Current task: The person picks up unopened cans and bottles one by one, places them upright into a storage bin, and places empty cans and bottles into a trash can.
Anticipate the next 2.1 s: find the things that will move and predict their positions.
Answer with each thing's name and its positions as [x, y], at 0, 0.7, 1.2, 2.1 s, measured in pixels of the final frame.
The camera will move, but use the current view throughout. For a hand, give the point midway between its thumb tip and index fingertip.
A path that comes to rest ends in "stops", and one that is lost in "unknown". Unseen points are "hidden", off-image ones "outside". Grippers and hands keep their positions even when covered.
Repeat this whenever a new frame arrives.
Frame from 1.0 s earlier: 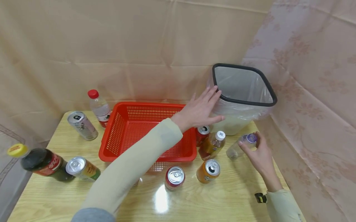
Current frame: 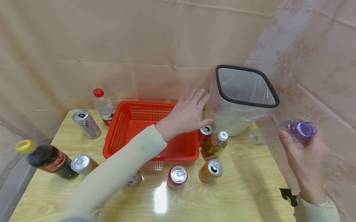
clear plastic bottle with purple cap: [280, 133] [286, 91] [256, 82] hidden
left hand: [211, 107] [176, 122] [159, 127] [147, 131]
right hand: [289, 124] [300, 81] [262, 72] [243, 76]

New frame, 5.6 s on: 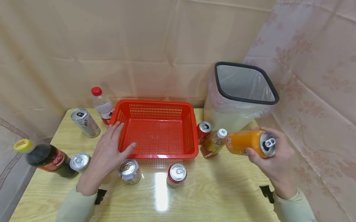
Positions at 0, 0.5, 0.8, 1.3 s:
orange soda can: [250, 143] [275, 93] [259, 73] [240, 85]
right hand: [254, 138] [283, 82] [266, 65] [239, 81]

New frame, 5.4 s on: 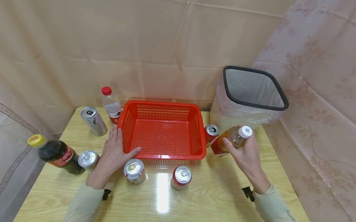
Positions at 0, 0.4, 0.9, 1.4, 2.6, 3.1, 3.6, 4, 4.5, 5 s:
amber tea bottle with white cap: [230, 140] [227, 134] [216, 122] [201, 110] [185, 114] stops
right hand: [232, 133] [230, 126] [220, 110] [203, 98] [183, 109] [182, 110] [183, 112] [187, 108] [197, 115] [202, 129]

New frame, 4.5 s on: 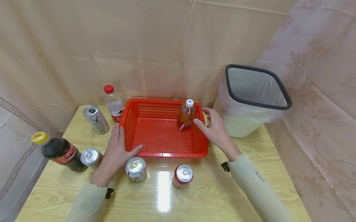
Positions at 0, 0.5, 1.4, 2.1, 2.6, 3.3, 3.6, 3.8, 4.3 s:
red cola can: [182, 176] [182, 176] [182, 176] [182, 176] [182, 176] [182, 176] [183, 176] [184, 175] [195, 157]
right hand: [198, 114] [203, 128] [197, 160] [180, 176] [177, 176] [177, 176] [178, 176] [179, 175] [189, 156]

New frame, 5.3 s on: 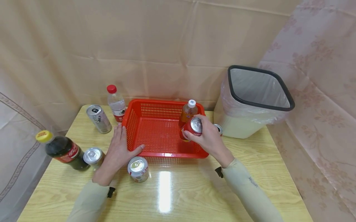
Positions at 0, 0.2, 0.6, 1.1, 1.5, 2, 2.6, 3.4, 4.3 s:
right hand: [190, 125] [188, 124] [185, 128] [185, 129] [185, 129] [191, 127] [199, 145] unknown

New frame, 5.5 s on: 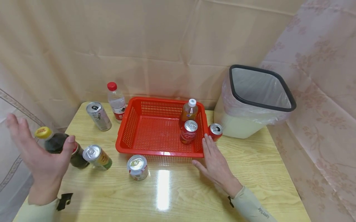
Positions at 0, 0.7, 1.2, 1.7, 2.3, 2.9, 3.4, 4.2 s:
cola bottle with yellow cap: [64, 148] [65, 148] [64, 148] [51, 143] [62, 122] [158, 129] [192, 130] [198, 133]
left hand: [51, 128] [60, 128] [66, 131] [52, 126] [64, 108] [163, 117] [201, 122] [205, 125]

